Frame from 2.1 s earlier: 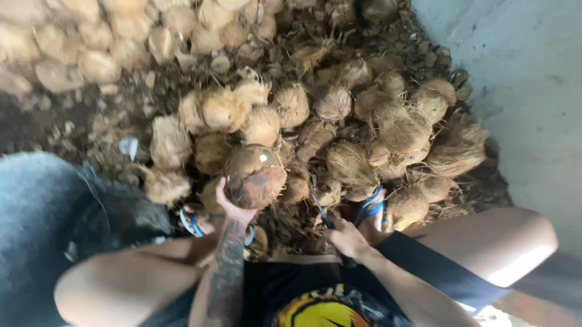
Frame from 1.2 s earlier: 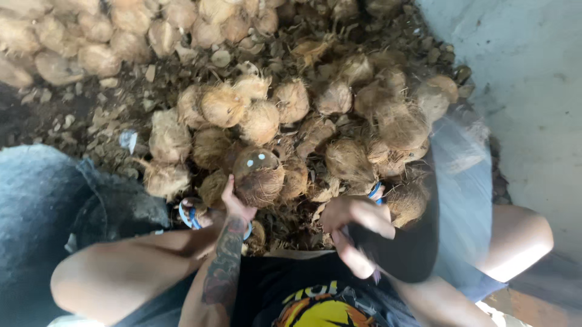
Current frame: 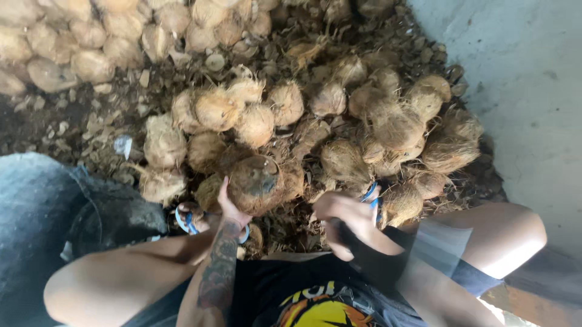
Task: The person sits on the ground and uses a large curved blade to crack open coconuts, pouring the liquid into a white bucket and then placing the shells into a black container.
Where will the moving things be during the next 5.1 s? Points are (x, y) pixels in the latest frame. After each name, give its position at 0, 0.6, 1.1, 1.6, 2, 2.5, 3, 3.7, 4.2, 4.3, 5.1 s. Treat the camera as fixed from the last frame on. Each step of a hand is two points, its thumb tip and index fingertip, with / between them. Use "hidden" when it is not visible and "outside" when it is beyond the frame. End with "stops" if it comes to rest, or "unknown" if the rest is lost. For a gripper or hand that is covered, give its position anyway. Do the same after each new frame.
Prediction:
round brown coconut: (255, 184) (250, 178) (251, 184) (242, 167) (248, 170) (247, 172) (251, 184) (258, 187) (273, 177) (270, 173) (256, 182)
large curved blade: (418, 263) (290, 195) (409, 183) (313, 172) (289, 185) (300, 193) (434, 280) (428, 271) (437, 206) (450, 301) (323, 200)
left hand: (224, 167)/(251, 167) (221, 170)/(239, 167) (208, 177)/(233, 164) (191, 176)/(225, 147) (220, 170)/(237, 162) (214, 166)/(240, 161) (221, 174)/(242, 173) (230, 177)/(249, 175) (243, 168)/(267, 161) (239, 171)/(262, 163) (217, 176)/(236, 170)
right hand: (319, 226)/(318, 216) (309, 230)/(318, 226) (323, 240)/(329, 249) (316, 222)/(319, 228) (305, 222)/(310, 221) (312, 212)/(317, 222) (329, 225)/(328, 226) (328, 232)/(326, 237) (329, 233)/(333, 237) stops

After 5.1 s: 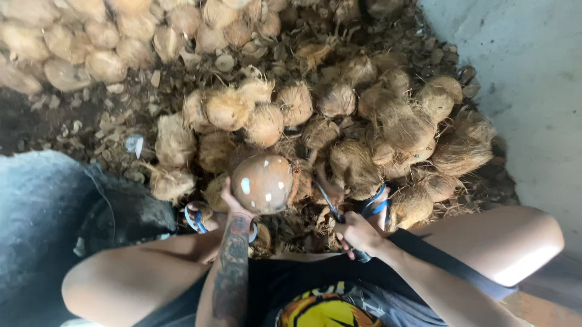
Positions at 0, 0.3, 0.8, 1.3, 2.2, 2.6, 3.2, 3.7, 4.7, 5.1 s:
round brown coconut: (263, 183) (264, 178) (261, 173) (259, 169) (256, 167) (246, 162) (256, 169) (269, 170) (261, 185) (264, 182)
large curved blade: (329, 203) (468, 250) (293, 190) (292, 222) (436, 233) (326, 174) (288, 193) (300, 147) (317, 198) (400, 185)
left hand: (224, 176)/(243, 171) (236, 173)/(257, 165) (233, 167)/(254, 158) (229, 166)/(250, 158) (226, 161)/(242, 156) (212, 162)/(234, 152) (228, 159)/(244, 154) (227, 167)/(252, 158) (240, 175)/(252, 173) (243, 170)/(255, 171)
right hand: (334, 232)/(339, 240) (339, 227)/(333, 233) (316, 234)/(321, 235) (303, 271)/(308, 269) (320, 227)/(323, 230) (325, 214)/(332, 228) (319, 230)/(325, 227) (271, 209)/(277, 209) (327, 228)/(335, 237) (337, 233)/(338, 236)

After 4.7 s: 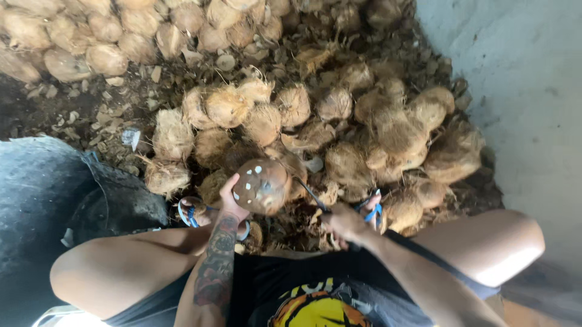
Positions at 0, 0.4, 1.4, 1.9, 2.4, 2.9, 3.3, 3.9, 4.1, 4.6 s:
round brown coconut: (261, 186) (265, 183) (271, 194) (269, 192) (262, 181) (266, 181) (261, 181) (260, 181) (259, 182) (264, 176)
large curved blade: (316, 199) (397, 185) (323, 201) (313, 200) (302, 178) (313, 198) (454, 292) (310, 192) (464, 281) (290, 187)
left hand: (241, 176)/(253, 173) (244, 170)/(256, 172) (250, 175)/(258, 172) (244, 184)/(264, 180) (233, 174)/(256, 167) (234, 170)/(254, 167) (233, 178)/(252, 172) (233, 170)/(252, 163) (236, 171)/(252, 169) (234, 167)/(253, 164)
right hand: (325, 229)/(333, 238) (335, 230)/(336, 233) (328, 221)/(340, 233) (344, 235)/(344, 242) (299, 233)/(304, 238) (320, 230)/(328, 243) (329, 230)/(341, 244) (312, 270)/(321, 277) (340, 261)/(333, 257) (299, 243)/(302, 244)

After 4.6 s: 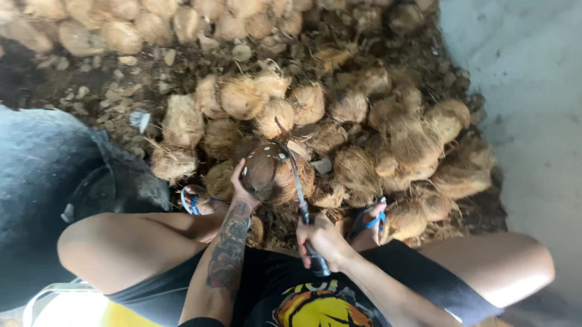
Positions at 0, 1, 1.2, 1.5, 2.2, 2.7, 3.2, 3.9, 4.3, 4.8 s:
round brown coconut: (270, 173) (262, 159) (251, 161) (258, 159) (258, 160) (269, 174) (277, 175) (270, 170) (273, 179) (220, 126)
large curved blade: (298, 186) (301, 176) (321, 185) (440, 267) (302, 177) (350, 153) (310, 181) (352, 170) (331, 196) (295, 153)
left hand: (242, 161)/(260, 159) (230, 154)/(255, 148) (214, 159)/(242, 148) (227, 161)/(246, 154) (225, 158)/(245, 151) (235, 162)/(265, 159) (250, 163)/(277, 166) (239, 154)/(271, 157) (243, 159)/(283, 164) (175, 128)/(206, 113)
right hand: (303, 243)/(306, 244) (326, 210)/(329, 203) (334, 223)/(340, 235) (322, 217)/(322, 217) (316, 216)/(325, 215) (334, 212)/(336, 218) (319, 220)/(324, 228) (337, 204)/(343, 218) (332, 221)/(335, 233) (300, 208)/(310, 222)

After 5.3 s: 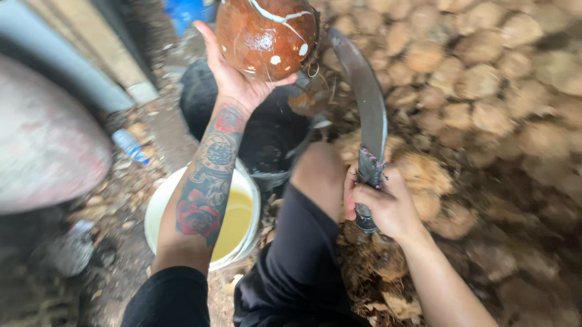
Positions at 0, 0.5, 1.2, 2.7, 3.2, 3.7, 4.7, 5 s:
round brown coconut: (266, 35) (107, 149) (105, 184) (93, 163) (95, 162) (99, 163) (118, 165) (158, 141)
large curved blade: (370, 118) (214, 173) (205, 212) (210, 212) (213, 212) (215, 213) (215, 219) (271, 178)
left hand: (199, 30)/(266, 17) (86, 153)/(82, 122) (118, 204)/(95, 154) (121, 201)/(87, 134) (122, 202)/(90, 133) (127, 203)/(96, 134) (138, 200)/(117, 135) (145, 137)/(139, 116)
right hand: (353, 198)/(351, 204) (237, 234)/(239, 243) (232, 255)/(238, 258) (242, 244)/(250, 246) (245, 245)/(252, 248) (246, 247)/(253, 249) (243, 251)/(257, 255) (269, 233)/(273, 245)

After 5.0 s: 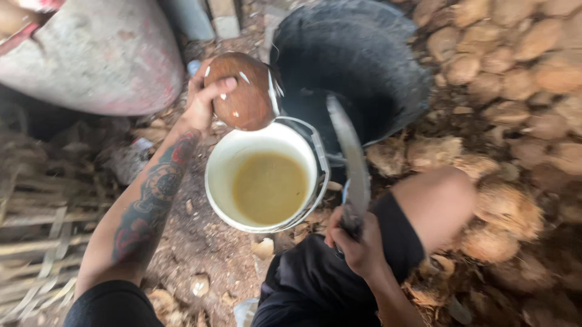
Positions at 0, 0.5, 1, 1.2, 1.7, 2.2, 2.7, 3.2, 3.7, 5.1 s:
round brown coconut: (242, 91) (502, 117) (455, 239) (443, 237) (441, 248) (445, 248) (437, 247) (454, 242) (442, 244) (436, 246)
large curved blade: (353, 168) (509, 294) outside outside (480, 319) (461, 324) (466, 314) outside outside outside
left hand: (232, 83)/(229, 58) (464, 70)/(509, 84) (454, 212)/(457, 230) (442, 213)/(443, 231) (441, 217)/(443, 235) (445, 215)/(447, 228) (443, 224)/(446, 242) (439, 203)/(461, 232) (438, 211)/(444, 224) (439, 220)/(436, 227)
right hand: (334, 226)/(335, 240) (439, 299)/(448, 307) outside outside outside outside outside outside outside outside

